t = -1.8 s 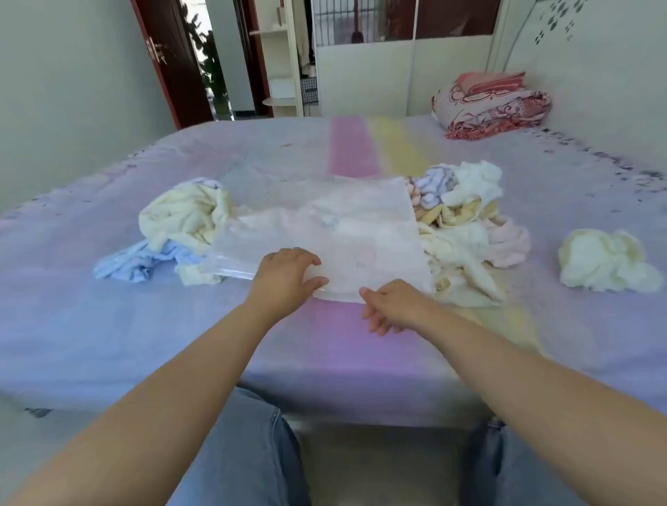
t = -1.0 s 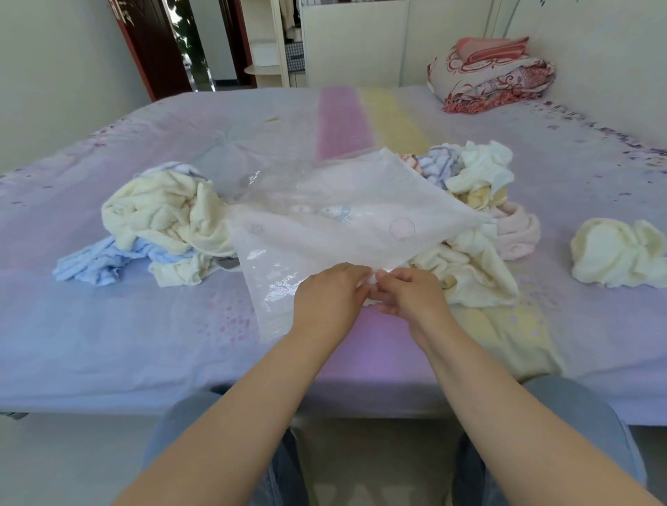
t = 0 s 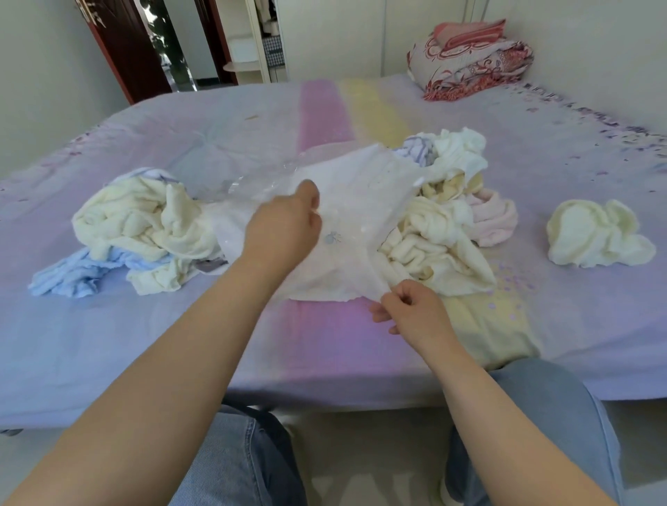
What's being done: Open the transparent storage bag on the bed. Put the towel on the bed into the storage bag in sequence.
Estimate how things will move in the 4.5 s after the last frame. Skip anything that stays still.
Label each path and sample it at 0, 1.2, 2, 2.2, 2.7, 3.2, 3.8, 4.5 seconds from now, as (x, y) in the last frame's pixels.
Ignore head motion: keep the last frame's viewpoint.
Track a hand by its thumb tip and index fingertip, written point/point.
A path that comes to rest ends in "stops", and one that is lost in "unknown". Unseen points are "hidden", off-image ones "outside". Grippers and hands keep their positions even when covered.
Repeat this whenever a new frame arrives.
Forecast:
transparent storage bag: (336, 214) (346, 212) (345, 214) (345, 214) (345, 214) (345, 214) (345, 214) (326, 188)
cream towel: (440, 256) (440, 256) (440, 256) (440, 244) (545, 227) (404, 303) (543, 192) (350, 258)
left hand: (306, 211)/(310, 200) (285, 126)/(281, 106) (298, 262)/(291, 228) (300, 255)/(291, 238) (309, 253)/(307, 240) (319, 255)/(318, 244) (323, 259)/(320, 247) (307, 227)/(307, 226)
right hand: (388, 296)/(391, 306) (429, 240)/(426, 225) (458, 221)/(467, 204) (421, 259)/(443, 240) (560, 226)/(570, 215) (388, 330)/(391, 293) (547, 194)/(569, 169) (365, 286)/(367, 249)

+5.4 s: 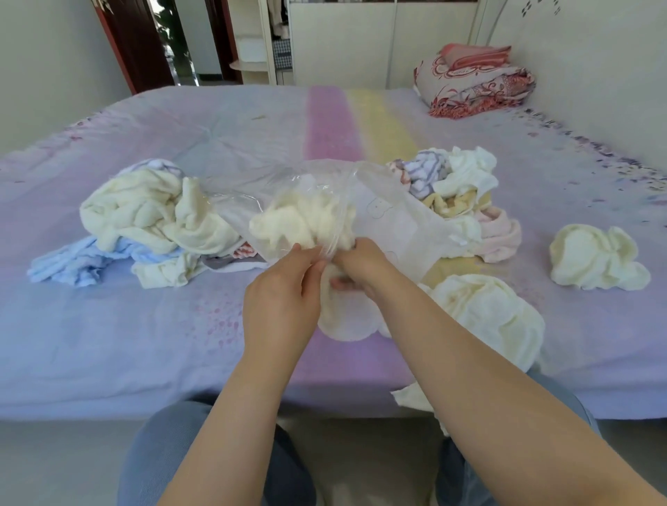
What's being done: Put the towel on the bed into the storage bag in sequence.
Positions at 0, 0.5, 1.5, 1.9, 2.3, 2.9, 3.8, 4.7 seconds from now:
transparent storage bag: (344, 219) (345, 219) (355, 232) (355, 233) (357, 230) (333, 224) (332, 226) (322, 207)
cream towel: (302, 221) (281, 178) stops
off-white towel: (488, 318) (488, 318) (533, 277) (480, 352) (434, 353) (345, 234) (334, 209) (334, 209)
off-white towel: (419, 316) (419, 316) (419, 316) (419, 316) (419, 316) (419, 316) (419, 316) (468, 241)
left hand: (315, 263)/(321, 250) (305, 243)/(309, 233) (340, 292)/(317, 275) (342, 290)/(318, 271) (337, 318)/(296, 272) (298, 311)/(279, 262) (306, 286)/(297, 269) (305, 265)/(300, 248)
right hand: (323, 257)/(322, 259) (368, 271)/(354, 259) (578, 276)/(573, 251) (441, 356)/(460, 335) (421, 334)/(425, 305) (318, 270)/(313, 262) (424, 294)/(437, 278) (494, 208)/(485, 180)

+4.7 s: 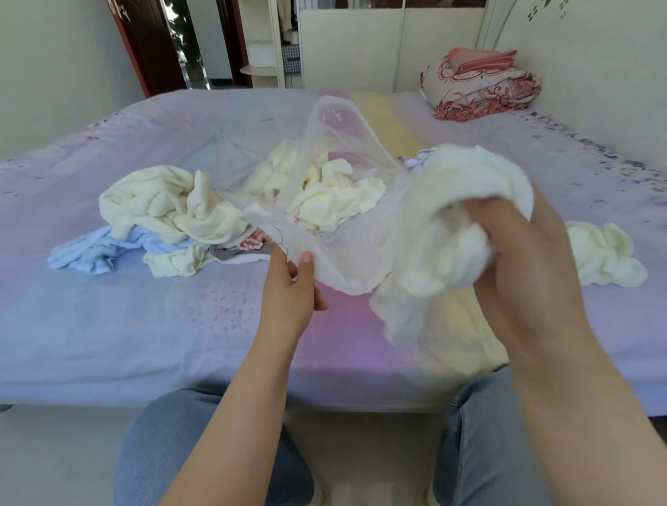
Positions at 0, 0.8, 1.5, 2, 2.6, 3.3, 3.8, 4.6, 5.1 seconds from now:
transparent storage bag: (323, 198) (320, 187) (329, 203) (351, 197) (372, 187) (360, 203) (343, 196) (347, 176) (340, 184)
off-white towel: (453, 224) (371, 259) (344, 207) (361, 208) (361, 208) (361, 208) (361, 208) hidden hidden
pale cream towel: (604, 255) (604, 255) (604, 255) (604, 255) (591, 257) (441, 297) (352, 220) (355, 194) (355, 194)
white towel: (468, 169) (468, 169) (468, 169) (468, 169) (468, 169) (468, 169) (468, 169) (464, 157) (468, 155)
left hand: (305, 252)/(302, 237) (309, 260)/(310, 250) (320, 269)/(315, 251) (383, 267)/(348, 226) (399, 266)/(379, 214) (379, 284)/(343, 236) (349, 287)/(316, 235) (348, 225)/(323, 197) (341, 234)/(322, 207)
right hand: (472, 190)/(464, 164) (350, 299)/(415, 239) (330, 257)/(324, 223) (463, 263)/(459, 245) (546, 272)/(542, 258) (438, 322)/(440, 291) (349, 265)/(356, 219) (457, 161)/(487, 136) (478, 146)/(480, 154)

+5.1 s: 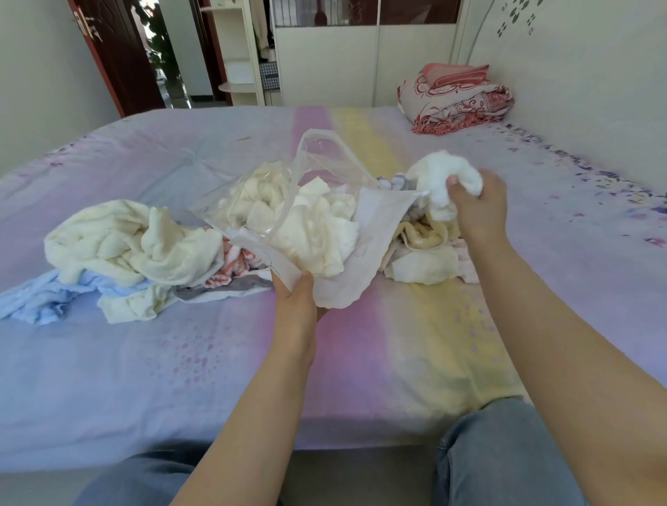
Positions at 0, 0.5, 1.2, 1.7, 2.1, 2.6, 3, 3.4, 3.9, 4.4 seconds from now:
transparent storage bag: (307, 219) (302, 238) (289, 245) (283, 248) (284, 241) (300, 236) (309, 227) stops
white towel: (443, 179) (393, 326) (355, 292) (307, 257) (292, 215) (298, 224) stops
yellow towel: (422, 233) (422, 233) (422, 233) (422, 233) (422, 233) (422, 233) (441, 223) (439, 208) (375, 339) (364, 339)
left hand: (310, 273)/(289, 244) (312, 321)/(282, 272) (300, 343)/(309, 320) (281, 347)/(291, 310) (289, 344)/(298, 308) (300, 319)/(304, 285) (310, 308)/(304, 280) (304, 307)/(301, 281) (305, 296)/(298, 274) (307, 296)/(298, 273)
right hand: (451, 174)/(454, 180) (374, 324)/(386, 299) (325, 310)/(352, 316) (282, 303)/(300, 245) (284, 265)/(287, 264) (356, 273)/(338, 267) (413, 248)/(410, 239) (448, 206)/(441, 186) (373, 375)/(358, 363) (360, 318)/(362, 316)

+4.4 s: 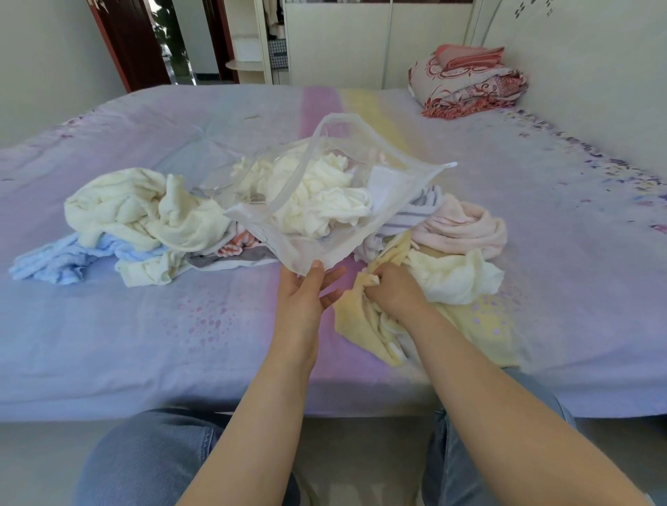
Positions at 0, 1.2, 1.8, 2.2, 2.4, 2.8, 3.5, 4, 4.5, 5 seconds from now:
transparent storage bag: (323, 190) (322, 201) (290, 211) (298, 218) (297, 216) (303, 215) (311, 224) (312, 221) (307, 211) (302, 216)
yellow towel: (370, 308) (338, 335) (365, 289) (309, 248) (304, 241) (297, 204) (288, 213) stops
small white towel: (455, 276) (455, 276) (455, 276) (455, 276) (455, 276) (455, 276) (451, 281) (443, 287) (295, 257) (276, 246)
left hand: (319, 260)/(311, 238) (316, 270)/(314, 251) (300, 291)/(296, 269) (291, 301)/(288, 269) (291, 302)/(288, 274) (291, 301)/(293, 269) (312, 291)/(315, 278) (309, 284)/(315, 269) (304, 287)/(319, 270) (278, 309)/(292, 283)
right hand: (366, 289)/(368, 286) (324, 343)/(357, 295) (368, 294)/(376, 268) (317, 282)/(330, 229) (313, 276)/(320, 222) (283, 241)/(297, 209) (408, 284)/(449, 262) (438, 297)/(447, 294) (299, 275)/(322, 243) (300, 274)/(291, 265)

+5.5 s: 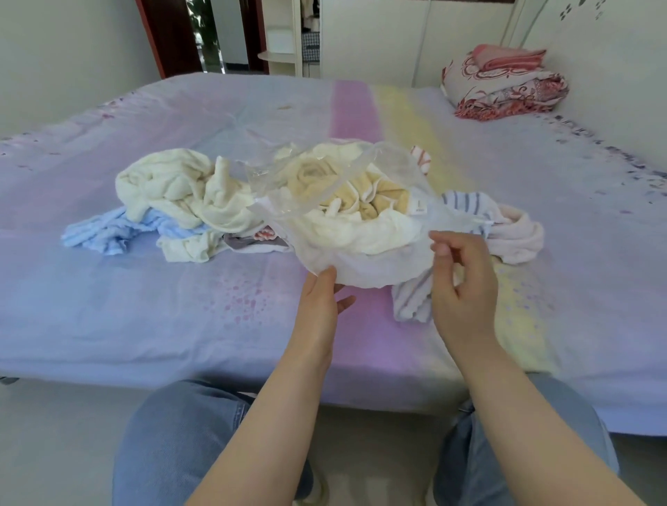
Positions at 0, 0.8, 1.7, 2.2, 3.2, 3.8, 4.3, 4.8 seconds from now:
transparent storage bag: (354, 211) (356, 197) (355, 204) (324, 216) (339, 197) (346, 217) (342, 179) (327, 147)
blue-striped towel: (443, 245) (396, 330) (426, 291) (401, 194) (353, 195) stops
left hand: (331, 265)/(337, 248) (320, 248)/(328, 236) (324, 263)/(328, 242) (339, 286)/(350, 260) (314, 287)/(299, 239) (333, 271)/(239, 224) (337, 230)/(319, 207) (299, 163)/(297, 172)
right hand: (444, 244)/(433, 233) (415, 308)/(415, 309) (432, 291)/(427, 290) (414, 213)/(404, 191) (306, 202)/(339, 223) (417, 259)/(439, 266) (360, 219)/(353, 218) (361, 165)/(349, 173)

